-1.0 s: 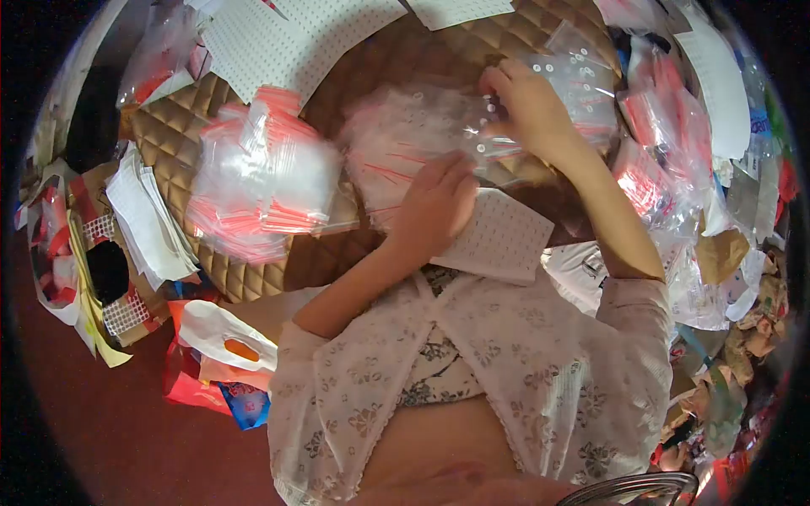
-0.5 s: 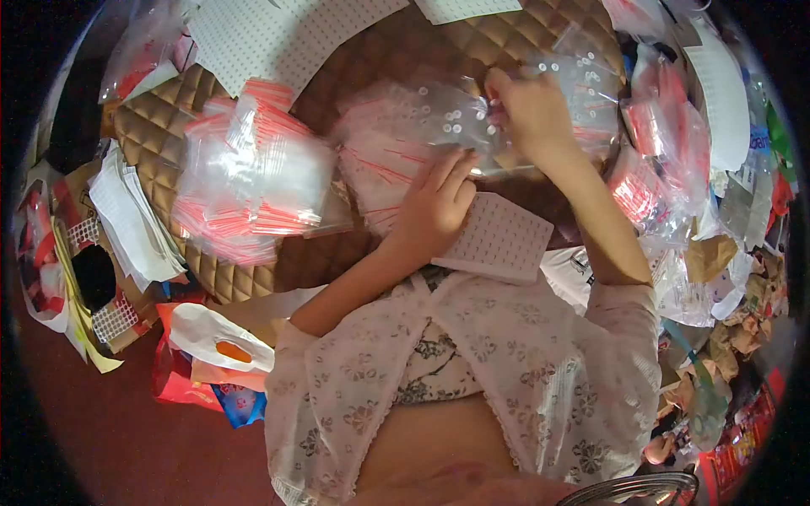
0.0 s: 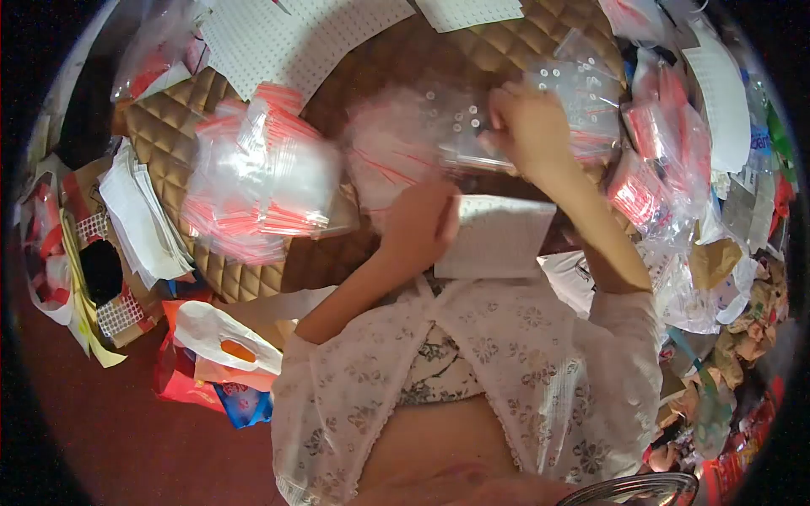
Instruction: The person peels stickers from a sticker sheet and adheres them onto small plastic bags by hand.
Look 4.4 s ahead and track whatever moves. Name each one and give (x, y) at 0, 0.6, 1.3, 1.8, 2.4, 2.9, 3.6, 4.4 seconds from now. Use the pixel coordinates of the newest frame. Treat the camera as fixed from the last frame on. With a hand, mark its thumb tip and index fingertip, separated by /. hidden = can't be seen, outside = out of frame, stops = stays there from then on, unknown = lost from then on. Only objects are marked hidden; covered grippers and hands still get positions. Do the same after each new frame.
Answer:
white sticker sheet: (491, 237) (465, 235) (481, 232) (465, 225) (454, 232) stops
small clear zip bag with white buttons: (471, 128) (489, 125) (489, 125) (489, 125) (489, 125) (489, 125) (472, 130) (461, 121)
left hand: (448, 203)/(450, 195) (417, 190)/(410, 194) (471, 188)/(482, 171) (462, 176)/(475, 167) (443, 178)/(449, 169) (433, 171)/(440, 168) (444, 207)/(450, 185) (458, 188)/(465, 162)
right hand: (490, 129)/(498, 118) (503, 203)/(507, 190) (529, 188)/(527, 173) (514, 177)/(515, 165) (500, 184)/(496, 168) (503, 192)/(489, 168) (492, 127)/(496, 109) (487, 116)/(473, 96)

